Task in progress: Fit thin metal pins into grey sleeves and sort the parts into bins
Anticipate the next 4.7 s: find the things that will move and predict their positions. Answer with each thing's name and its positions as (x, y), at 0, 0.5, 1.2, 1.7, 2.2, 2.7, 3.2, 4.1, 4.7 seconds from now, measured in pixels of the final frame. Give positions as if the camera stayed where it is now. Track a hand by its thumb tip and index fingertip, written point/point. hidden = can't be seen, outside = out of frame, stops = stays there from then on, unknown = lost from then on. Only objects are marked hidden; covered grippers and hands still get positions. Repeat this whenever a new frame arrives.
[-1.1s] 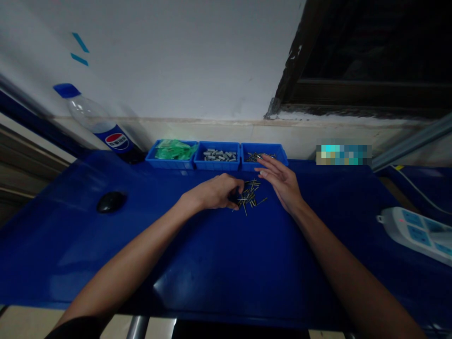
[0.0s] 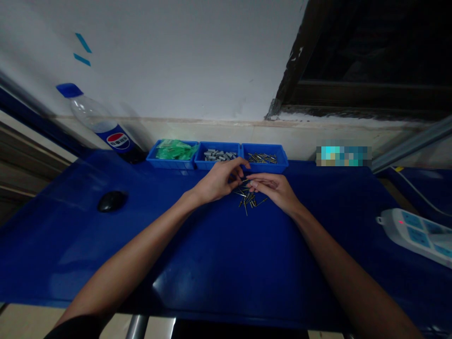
thin metal pin: hidden (241, 194) (242, 179) (248, 179) hidden hidden hidden hidden hidden
left hand: (241, 182)/(249, 171) (236, 196)/(240, 194) (236, 183)/(240, 182) (241, 182)/(245, 176) (233, 194)/(239, 194) (235, 183)/(237, 187) (240, 182)/(242, 180) (247, 208)/(252, 207) (236, 191)/(247, 185)
right hand: (251, 184)/(246, 179) (264, 171)/(260, 162) (262, 172)/(258, 168) (254, 180)/(250, 175) (261, 174)/(259, 160) (261, 174)/(258, 165) (251, 185)/(249, 178) (263, 172)/(260, 163) (263, 173)/(260, 166)

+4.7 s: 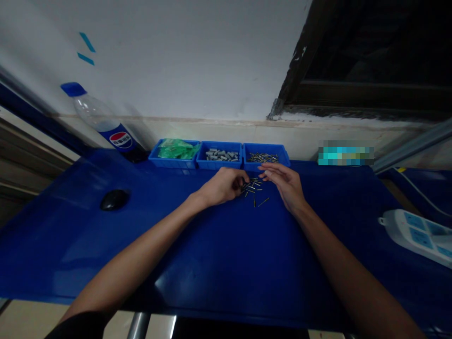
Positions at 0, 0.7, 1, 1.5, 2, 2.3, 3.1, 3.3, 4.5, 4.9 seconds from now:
left hand: (238, 190)/(249, 185) (241, 175)/(247, 173) (223, 184)/(233, 183) (235, 180)/(247, 176) (248, 178)/(245, 178) (250, 180)/(246, 180) (231, 184)/(239, 186) (236, 181)/(245, 181) (262, 207)/(264, 198) (249, 195)/(254, 198)
right hand: (265, 172)/(262, 165) (254, 182)/(253, 179) (262, 175)/(263, 156) (260, 175)/(259, 166) (255, 182)/(254, 176) (256, 181)/(254, 175) (260, 174)/(259, 165) (260, 173)/(259, 166) (268, 169)/(267, 160) (268, 170)/(266, 162)

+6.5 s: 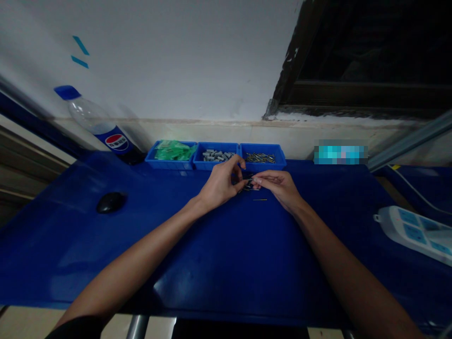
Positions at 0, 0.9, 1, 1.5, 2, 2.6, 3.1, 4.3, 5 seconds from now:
thin metal pin: (260, 200) (255, 186) (254, 185) (251, 177) (252, 179) hidden hidden hidden hidden
left hand: (245, 180)/(246, 170) (248, 193)/(258, 191) (247, 188)/(257, 183) (247, 181)/(252, 175) (243, 183)/(245, 176) (233, 191)/(240, 189) (229, 181)/(239, 175) (253, 200)/(254, 202) (255, 199)/(254, 200)
right hand: (255, 179)/(253, 176) (265, 170)/(262, 162) (265, 170)/(262, 163) (256, 178)/(252, 175) (256, 177)/(254, 177) (261, 173)/(258, 165) (261, 173)/(258, 169) (269, 167)/(267, 157) (269, 168)/(265, 161)

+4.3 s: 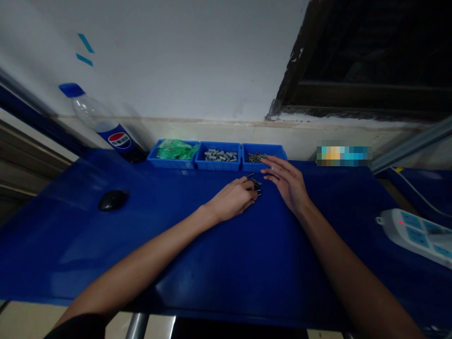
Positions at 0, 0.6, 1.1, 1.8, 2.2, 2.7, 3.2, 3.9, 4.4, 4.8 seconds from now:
left hand: (254, 200)/(255, 202) (256, 200)/(255, 201) (249, 180)/(252, 179) (237, 184)/(242, 180) (232, 186)/(238, 187) (235, 185)/(241, 183) (231, 181)/(241, 176) (241, 182)/(244, 177) (235, 182)/(242, 183) (242, 178)/(249, 170)
right hand: (271, 168)/(269, 158) (271, 168)/(267, 161) (261, 174)/(257, 171) (263, 173)/(267, 155) (263, 172)/(263, 164) (263, 173)/(262, 166) (261, 174)/(259, 169) (257, 177)/(256, 168) (261, 174)/(261, 161) (258, 176)/(256, 170)

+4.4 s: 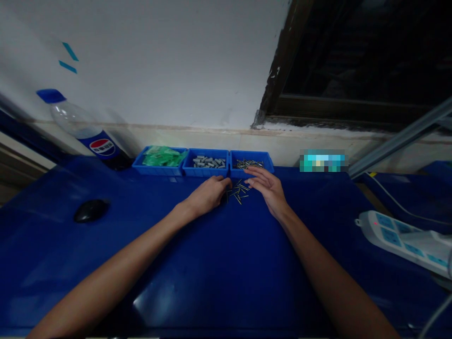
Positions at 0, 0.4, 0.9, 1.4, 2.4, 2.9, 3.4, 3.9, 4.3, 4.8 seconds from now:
left hand: (223, 189)/(231, 189) (229, 184)/(236, 176) (233, 189)/(234, 184) (222, 197)/(229, 198) (234, 189)/(234, 186) (230, 192)/(235, 195) (226, 190)/(235, 186) (230, 189)/(236, 182) stops
right hand: (248, 180)/(247, 168) (245, 182)/(243, 176) (244, 182)/(243, 180) (251, 177)/(249, 170) (242, 186)/(240, 185) (256, 175)/(255, 165) (254, 176)/(251, 171) (243, 185)/(241, 183) (239, 191)/(239, 187) (246, 182)/(246, 178)

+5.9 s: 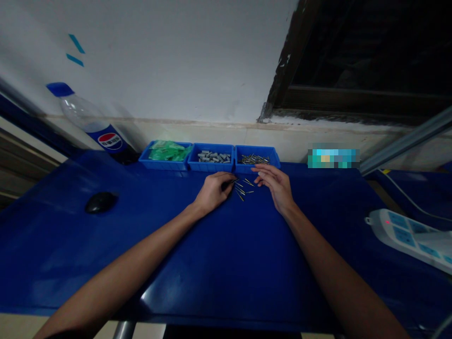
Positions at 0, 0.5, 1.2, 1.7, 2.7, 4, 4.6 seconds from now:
right hand: (258, 173)/(255, 166) (250, 177)/(248, 175) (240, 187)/(239, 183) (251, 177)/(250, 163) (249, 179)/(247, 173) (256, 175)/(256, 162) (245, 185)/(242, 180)

